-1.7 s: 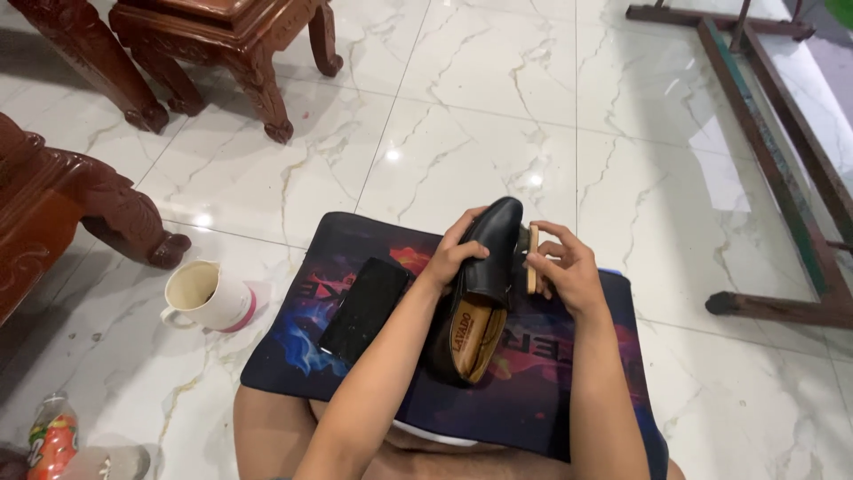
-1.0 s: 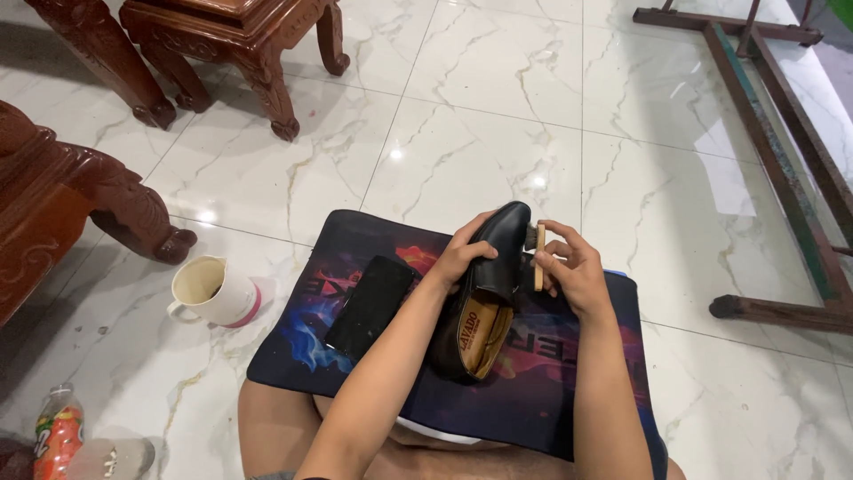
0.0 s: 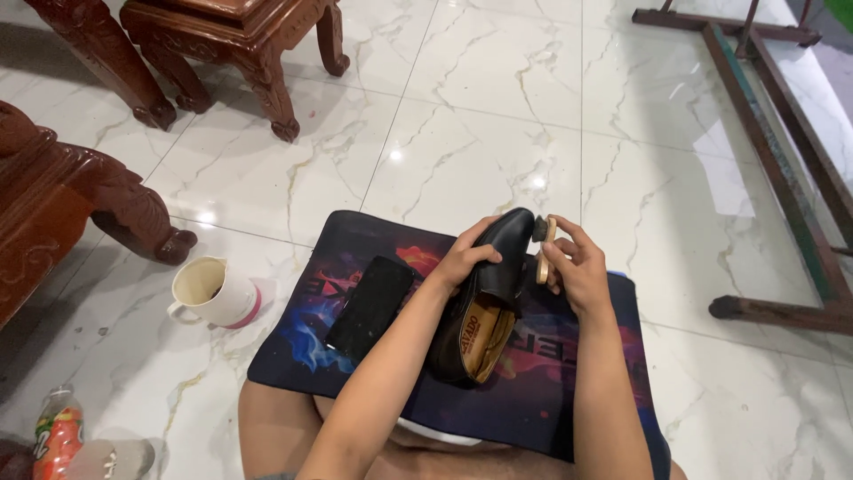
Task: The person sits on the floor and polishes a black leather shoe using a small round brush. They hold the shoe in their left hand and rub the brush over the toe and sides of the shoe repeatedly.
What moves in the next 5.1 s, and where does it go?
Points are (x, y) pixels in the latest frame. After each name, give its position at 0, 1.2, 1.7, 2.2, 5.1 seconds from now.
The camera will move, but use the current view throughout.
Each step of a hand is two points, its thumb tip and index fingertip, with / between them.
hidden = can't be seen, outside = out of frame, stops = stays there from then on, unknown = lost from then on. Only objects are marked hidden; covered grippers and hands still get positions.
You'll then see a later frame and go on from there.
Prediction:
black leather shoe: (489, 293) (489, 278) (484, 271) stops
small wooden shoe brush: (544, 249) (528, 263) (527, 274) (520, 278) hidden
left hand: (497, 259)/(511, 222) (493, 231)/(495, 209) (479, 226)/(475, 202) (475, 224)/(471, 201) (483, 226)/(477, 208)
right hand: (546, 244)/(553, 218) (530, 261)/(529, 233) (527, 270)/(524, 241) (524, 273)/(519, 244) unknown

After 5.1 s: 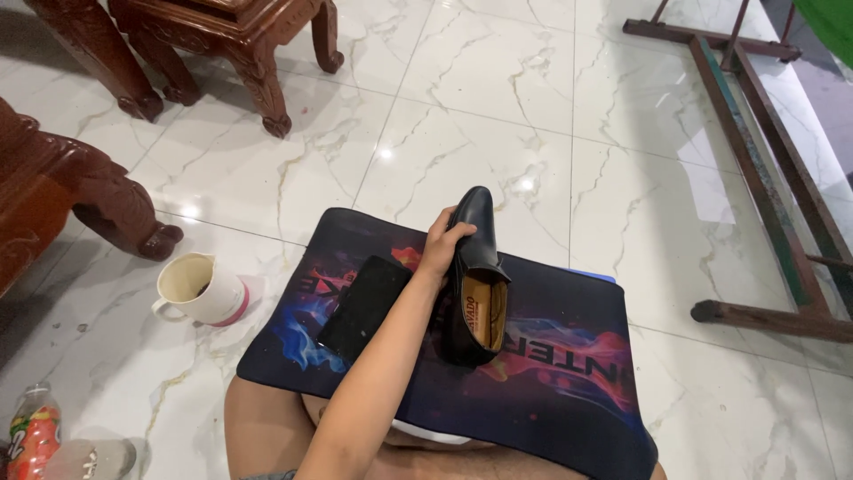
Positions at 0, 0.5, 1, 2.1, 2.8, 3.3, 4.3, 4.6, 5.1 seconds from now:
black leather shoe: (477, 273) (475, 274) (474, 276) (462, 258) (494, 237) (459, 213) (471, 234) stops
small wooden shoe brush: hidden hidden hidden (505, 245) (542, 218) (501, 235) (510, 231) (513, 240) (509, 242)
left hand: (479, 229)/(473, 210) (478, 228)/(471, 210) (473, 231)/(470, 213) (449, 220)/(445, 203) (470, 217)/(467, 196) (443, 214)/(431, 190) (460, 225)/(466, 229) stops

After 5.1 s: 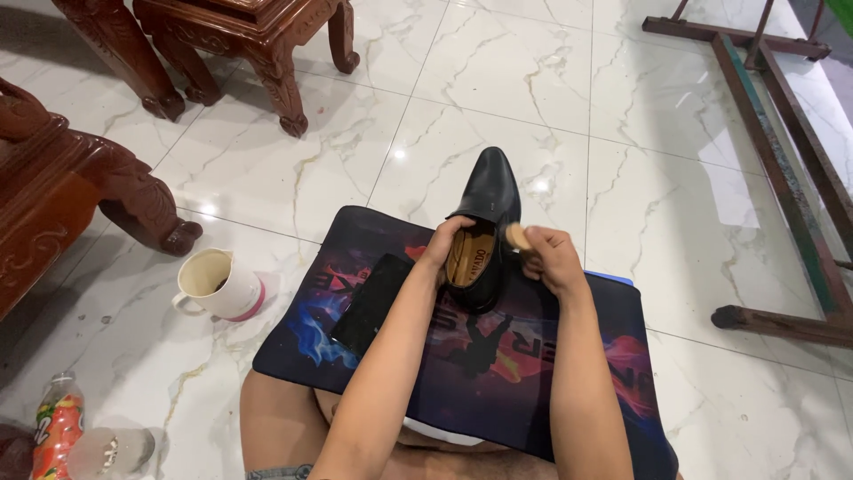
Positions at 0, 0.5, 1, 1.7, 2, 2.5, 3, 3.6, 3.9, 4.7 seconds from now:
left hand: (471, 221)/(479, 226) (466, 220)/(474, 225) (451, 208)/(466, 204) (454, 208)/(464, 191) (457, 209)/(460, 193) (458, 206)/(464, 195) (446, 204)/(461, 200) (451, 205)/(462, 196) (449, 204)/(455, 190) (446, 201)/(442, 192)

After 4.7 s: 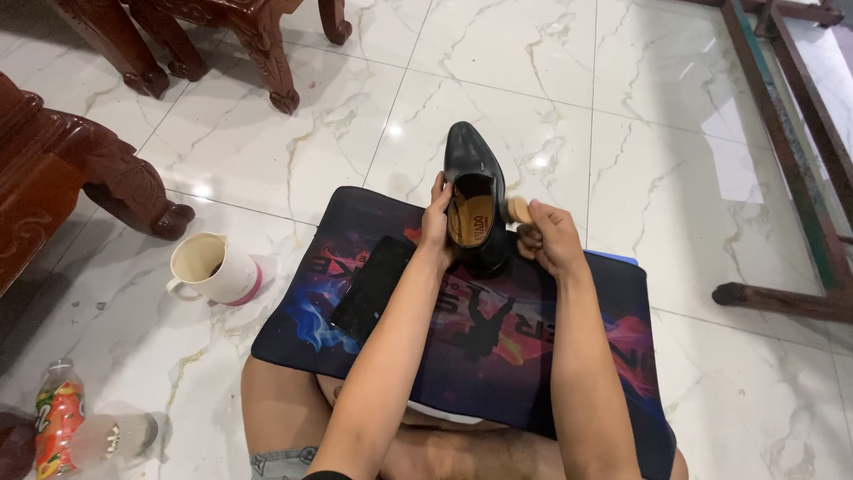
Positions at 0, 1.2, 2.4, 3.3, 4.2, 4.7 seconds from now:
black leather shoe: (476, 197) (484, 208) (478, 208) (481, 214) stops
small wooden shoe brush: (520, 212) (522, 238) (521, 217) (518, 217) (520, 226) (529, 213)
left hand: (447, 183)/(442, 174) (456, 193)/(454, 178) (438, 201)/(452, 197) (450, 193)/(469, 177) stops
right hand: (532, 203)/(529, 229) (535, 213)/(532, 235) (532, 210)/(533, 233) (534, 203)/(531, 227) (530, 209)/(537, 202) (535, 201)/(549, 197)

